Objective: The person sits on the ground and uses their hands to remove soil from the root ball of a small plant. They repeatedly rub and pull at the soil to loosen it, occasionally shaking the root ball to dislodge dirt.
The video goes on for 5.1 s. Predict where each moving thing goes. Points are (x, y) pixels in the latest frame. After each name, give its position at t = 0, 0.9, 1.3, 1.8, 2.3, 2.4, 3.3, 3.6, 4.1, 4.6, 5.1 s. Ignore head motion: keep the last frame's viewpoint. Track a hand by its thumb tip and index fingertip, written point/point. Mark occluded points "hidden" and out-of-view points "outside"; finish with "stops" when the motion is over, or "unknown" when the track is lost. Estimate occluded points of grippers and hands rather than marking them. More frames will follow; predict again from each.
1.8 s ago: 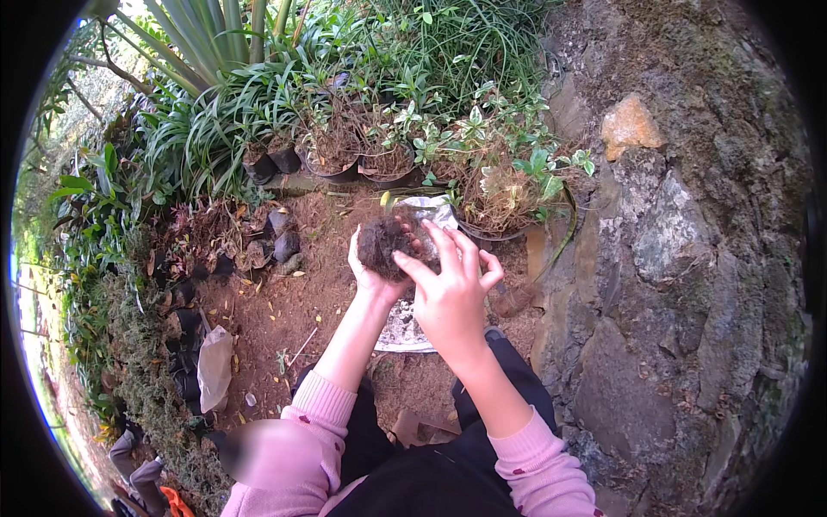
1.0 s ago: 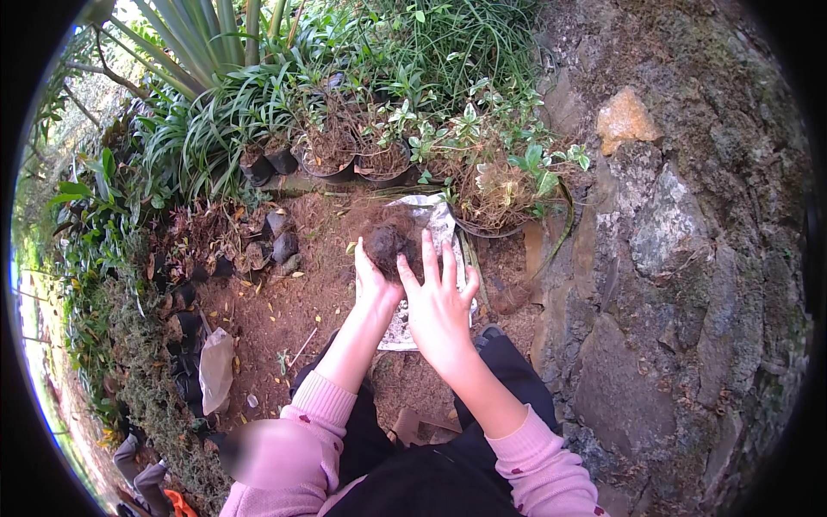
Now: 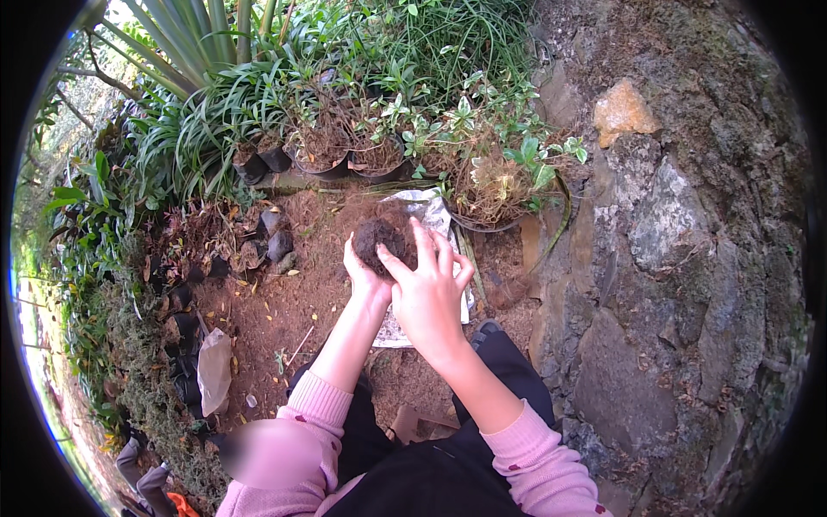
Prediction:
small plant with soil root ball: (380, 246) (371, 245) (379, 246) (369, 241) (378, 242) (382, 243) (378, 242) (377, 243) (372, 240) (368, 238) (363, 238)
left hand: (347, 237)/(377, 218) (355, 223)/(384, 209) (354, 226)/(392, 215) (348, 222)/(381, 205) (354, 218)/(397, 212) (361, 217)/(403, 214) (350, 222)/(394, 212) (354, 220)/(392, 215) (357, 222)/(389, 212) (358, 222)/(387, 207) (336, 241)/(371, 215)
right hand: (399, 281)/(384, 253) (401, 277)/(372, 248) (401, 273)/(372, 248) (423, 257)/(420, 233) (394, 270)/(400, 248) (400, 264)/(414, 237) (416, 267)/(384, 245) (420, 262)/(390, 235) (420, 269)/(393, 236) (416, 275)/(395, 236) (403, 279)/(388, 242)

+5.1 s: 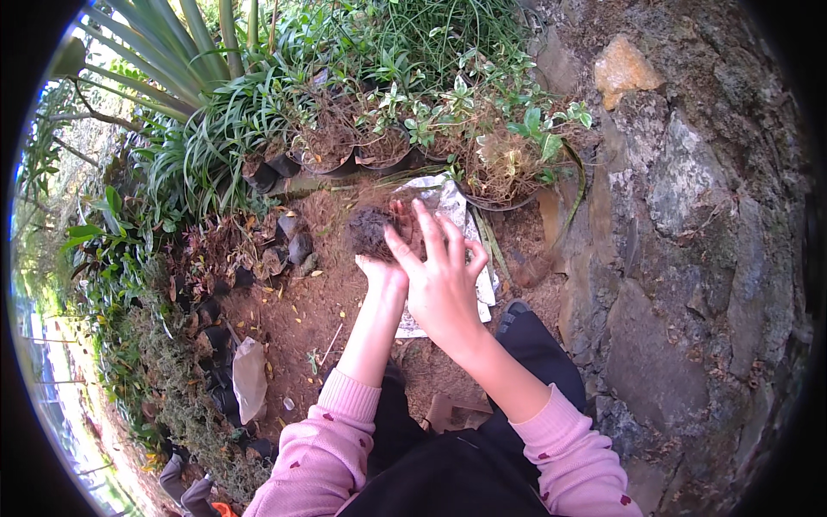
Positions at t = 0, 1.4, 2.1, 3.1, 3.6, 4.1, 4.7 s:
small plant with soil root ball: (373, 233) (380, 236) (376, 221) (399, 218) (404, 218) (398, 218) (404, 214)
left hand: (349, 239)/(381, 208) (359, 223)/(393, 205) (355, 223)/(389, 202) (370, 216)/(410, 195) stops
right hand: (416, 270)/(396, 234) (430, 260)/(399, 226) (439, 254)/(429, 227) (427, 251)/(432, 235) (436, 247)/(442, 233) (423, 228)/(423, 217) (447, 253)/(418, 223)

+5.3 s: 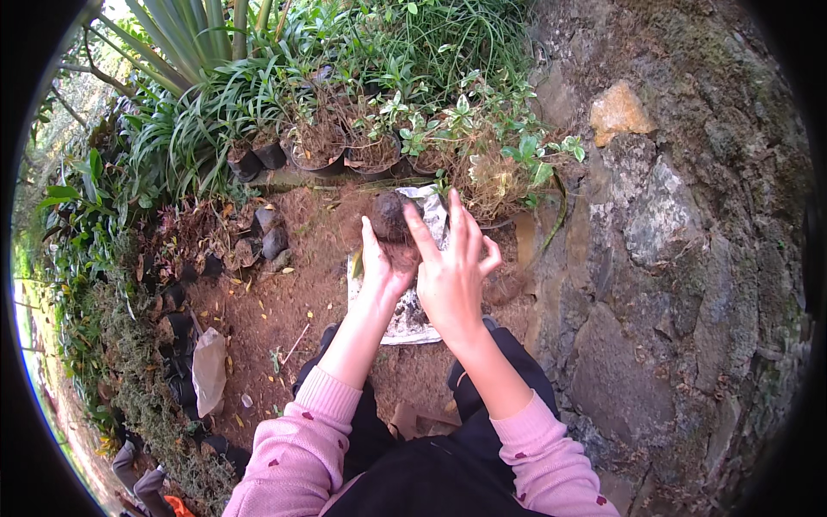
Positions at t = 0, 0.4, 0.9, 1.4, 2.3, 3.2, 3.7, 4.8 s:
small plant with soil root ball: (393, 218) (394, 224) (387, 227) (406, 243) (364, 238) (358, 229) (352, 223) (282, 239)
left hand: (361, 215)/(398, 204) (359, 217)/(392, 206) (352, 214)/(390, 202) (380, 209)/(411, 211) (361, 215)/(387, 207) (337, 222)/(380, 197) (341, 220)/(382, 196) (268, 239)/(281, 219)
right hand: (436, 255)/(404, 215) (431, 257)/(403, 223) (427, 254)/(403, 220) (447, 238)/(410, 226) (422, 257)/(387, 237) (406, 268)/(382, 231) (396, 266)/(372, 234) (439, 307)/(432, 291)

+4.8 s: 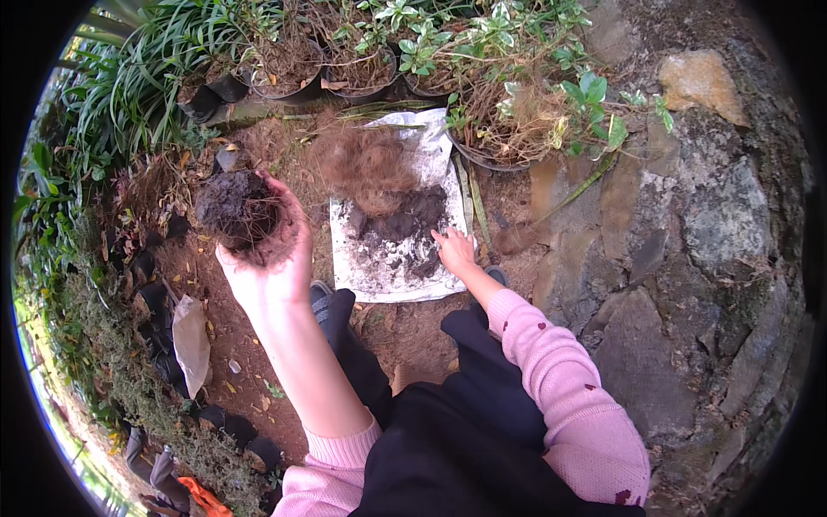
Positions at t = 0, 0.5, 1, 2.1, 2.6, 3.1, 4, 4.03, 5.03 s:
small plant with soil root ball: (240, 212) (282, 212) (290, 215) (276, 224) (277, 225) (276, 224) (269, 236) (269, 237) (278, 229)
left hand: (219, 217)/(234, 182) (259, 217)/(279, 183) (267, 218)/(292, 186) (260, 231)/(285, 191) (267, 232)/(291, 187) (260, 230)/(282, 195) (251, 238)/(277, 206) (251, 237)/(277, 206) (268, 236)/(294, 192)
right hand: (440, 253)/(431, 233) (441, 224)/(439, 201) (444, 238)/(433, 224) (429, 235)/(429, 215) (424, 245)/(424, 223) (427, 242)/(426, 232) (422, 243)/(427, 233) (423, 243)/(428, 234) (432, 249)/(431, 239)

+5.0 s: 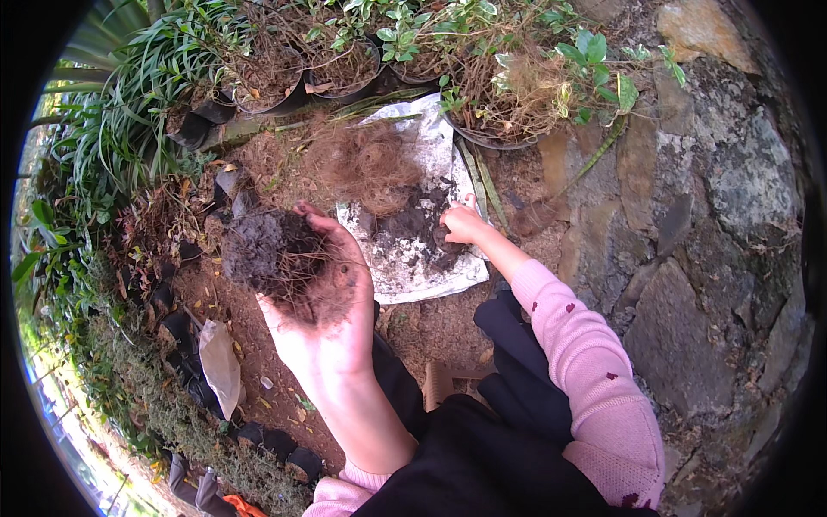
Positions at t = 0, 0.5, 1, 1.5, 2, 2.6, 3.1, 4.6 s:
left hand: (263, 263)/(281, 212) (262, 266)/(277, 215) (257, 264)/(272, 220) (253, 265)/(270, 226) (254, 268)/(273, 225) stops
right hand: (448, 240)/(446, 230) (440, 217)/(445, 209) (446, 222)/(438, 198) (443, 217)/(438, 207) (440, 214)/(438, 209) (442, 209)/(443, 209) (445, 219)/(451, 212) (442, 203)/(440, 191)

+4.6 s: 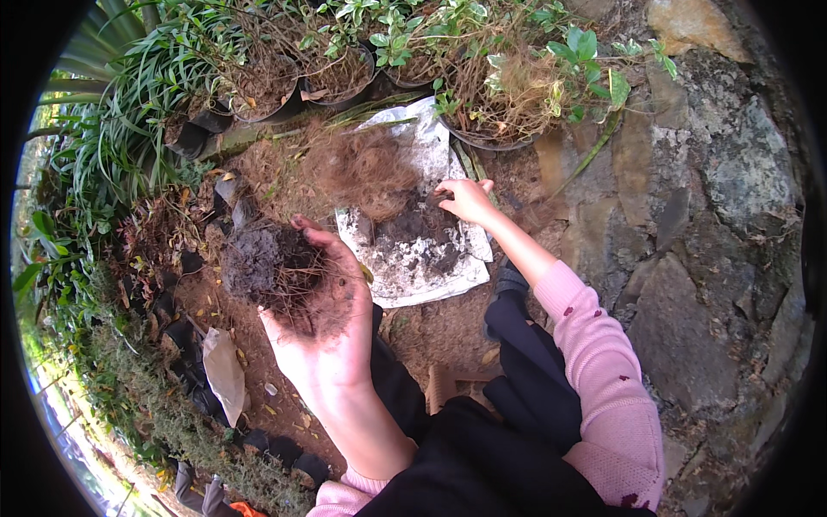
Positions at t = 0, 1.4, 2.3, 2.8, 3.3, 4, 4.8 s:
right hand: (440, 206)/(438, 194) (437, 235)/(437, 223) (455, 229)/(457, 216) (451, 243)/(457, 224) (458, 230)/(456, 228) (458, 236)/(461, 228) (458, 227)/(459, 221)

